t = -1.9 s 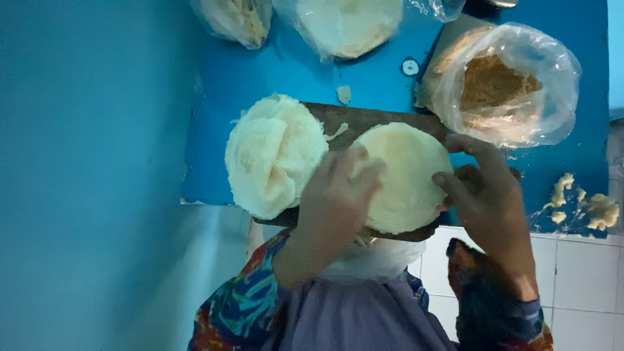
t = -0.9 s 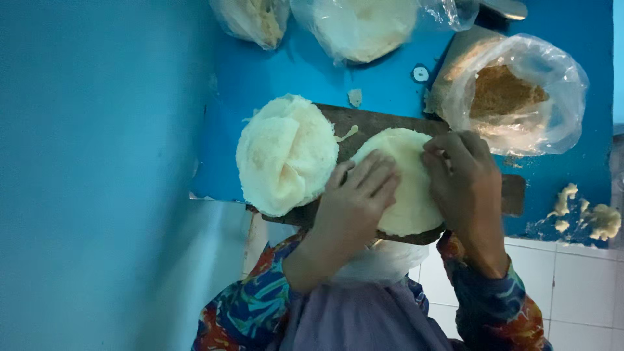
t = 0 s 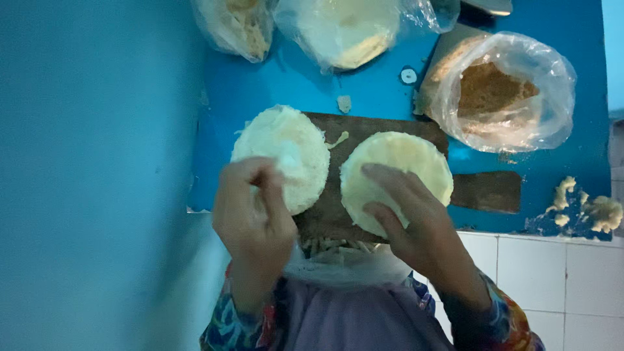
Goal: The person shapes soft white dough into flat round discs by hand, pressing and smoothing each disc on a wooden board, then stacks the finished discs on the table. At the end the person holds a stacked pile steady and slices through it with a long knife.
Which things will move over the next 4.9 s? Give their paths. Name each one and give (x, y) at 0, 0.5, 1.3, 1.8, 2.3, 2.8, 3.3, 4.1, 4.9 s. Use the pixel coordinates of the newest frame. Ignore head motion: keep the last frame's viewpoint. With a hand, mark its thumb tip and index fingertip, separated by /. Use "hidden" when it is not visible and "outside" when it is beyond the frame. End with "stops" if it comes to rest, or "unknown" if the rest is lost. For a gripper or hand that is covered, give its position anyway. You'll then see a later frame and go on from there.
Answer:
thin round dough sheet: (280, 168) (411, 183) (405, 189) (397, 178) (391, 182) (398, 194) (395, 202) (379, 196) (399, 216)
left hand: (279, 169)/(273, 167) (387, 181)/(379, 163) (383, 189)/(388, 179) (398, 194)/(401, 185) (378, 184)/(381, 184) (369, 188)/(370, 175) (379, 191)/(384, 185) (356, 180)/(361, 174) (364, 191)/(364, 185)
right hand: (367, 215)/(369, 167) (436, 199)/(442, 190) (428, 184)/(440, 168) (404, 203)/(412, 188) (418, 201)/(416, 196) (419, 196)/(426, 183) (418, 205)/(422, 177) (421, 200)/(429, 194) (435, 203)/(442, 200)

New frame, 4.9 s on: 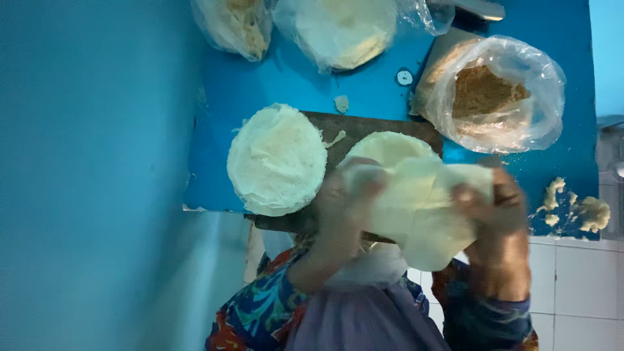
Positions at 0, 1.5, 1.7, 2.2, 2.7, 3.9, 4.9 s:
thin round dough sheet: (424, 205) (381, 195) (412, 147) (387, 169) (381, 176) (417, 225) (388, 176)
left hand: (389, 180)/(386, 174) (350, 183)/(351, 172) (363, 157)/(359, 145) (343, 211)/(349, 198) (337, 214)/(344, 199) (370, 243)/(369, 217) (365, 144)/(360, 132)
right hand: (456, 192)/(462, 189) (401, 178)/(397, 166) (448, 155)/(447, 150) (411, 212)/(410, 202) (398, 227)/(392, 211) (450, 211)/(444, 207) (423, 148)/(421, 139)

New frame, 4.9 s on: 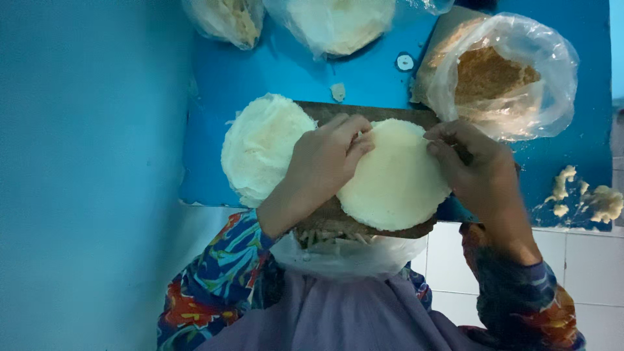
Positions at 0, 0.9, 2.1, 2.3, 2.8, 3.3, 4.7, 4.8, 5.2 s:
thin round dough sheet: (395, 175) (366, 176) (341, 183) (341, 183) hidden hidden hidden hidden hidden
thin round dough sheet: hidden hidden (225, 175) (269, 166) (376, 175) (381, 188) (367, 167) (366, 169) (368, 178)
thin round dough sheet: hidden hidden (270, 132) (272, 134) (269, 146) stops
left hand: (371, 143)/(366, 130) (326, 166)/(323, 124) (227, 123)/(242, 123) (233, 133)/(238, 128) (315, 165)/(320, 131) (366, 169)/(369, 157) (377, 204)/(378, 156) (384, 215)/(381, 165) (396, 252)/(412, 202)
right hand: (432, 146)/(430, 137) (394, 175)/(392, 133) (333, 175)/(317, 162) (373, 164)/(365, 153) (474, 156)/(447, 148) (425, 162)/(432, 141) (408, 180)/(410, 148) (405, 182)/(403, 155) (404, 148)/(406, 134)

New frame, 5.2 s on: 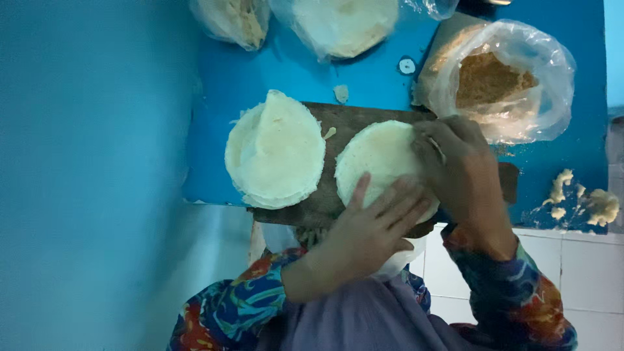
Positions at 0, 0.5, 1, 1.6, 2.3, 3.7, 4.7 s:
thin round dough sheet: (387, 173) (363, 164) (353, 195) (353, 195) (353, 195) (353, 195) hidden
thin round dough sheet: (284, 146) (284, 146) (284, 149) (360, 145) (374, 140) (300, 164) (374, 169)
left hand: (410, 250)/(427, 199) (386, 238)/(409, 206) (256, 131)/(248, 128) (314, 139)/(320, 125) (382, 188)/(361, 142) (260, 138)/(281, 123) (354, 140)/(354, 137)
right hand: (421, 144)/(423, 130) (397, 153)/(389, 120) (382, 174)/(381, 124) (392, 163)/(399, 153) (402, 164)/(393, 159) (345, 144)/(342, 106) (411, 149)/(412, 141)

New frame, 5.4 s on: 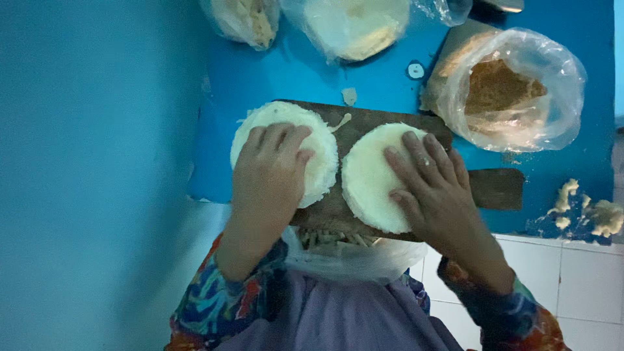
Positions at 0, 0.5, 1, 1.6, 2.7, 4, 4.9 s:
thin round dough sheet: (285, 154) (267, 165) (248, 159) (369, 163) (355, 211) (374, 205) (392, 239)
left hand: (309, 154)/(305, 130) (299, 217)/(292, 190) (243, 161)/(240, 157) (355, 188)/(363, 162) (304, 165)/(305, 153) (307, 153)/(365, 154) (381, 175)/(374, 153)
right hand: (393, 190)/(387, 148) (409, 189)/(404, 157) (413, 185)/(405, 157) (371, 192)/(372, 172) (402, 167)/(403, 159) (436, 168)/(426, 131) (447, 179)/(450, 155)

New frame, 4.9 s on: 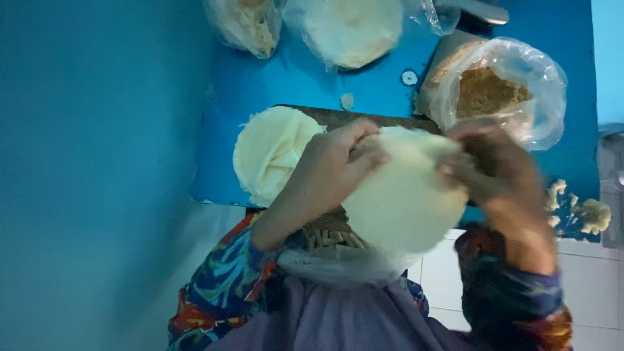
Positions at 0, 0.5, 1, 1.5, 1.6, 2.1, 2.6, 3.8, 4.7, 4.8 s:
thin round dough sheet: (406, 189) (403, 175) (387, 165) (360, 179) (360, 179) (360, 179) (360, 179) hidden hidden hidden
thin round dough sheet: (280, 154) (280, 154) (280, 154) (282, 134) (321, 135) (389, 153) (399, 162) (391, 175) (384, 174) (385, 174)
left hand: (391, 153)/(384, 137) (376, 144)/(369, 139) (363, 155)/(372, 126) (274, 137)/(270, 135) (298, 145)/(301, 144) (380, 170)/(371, 157) (383, 157)/(379, 150) (365, 150)/(357, 136) (386, 218)/(386, 191) (384, 214)/(385, 168)
right hand: (447, 159)/(448, 139) (438, 151)/(440, 144) (393, 176)/(391, 138) (391, 167)/(386, 146) (379, 169)/(375, 145) (398, 162)/(396, 146) (432, 166)/(426, 152) (420, 156)/(427, 140) (421, 143)/(419, 133) (423, 145)/(415, 128)

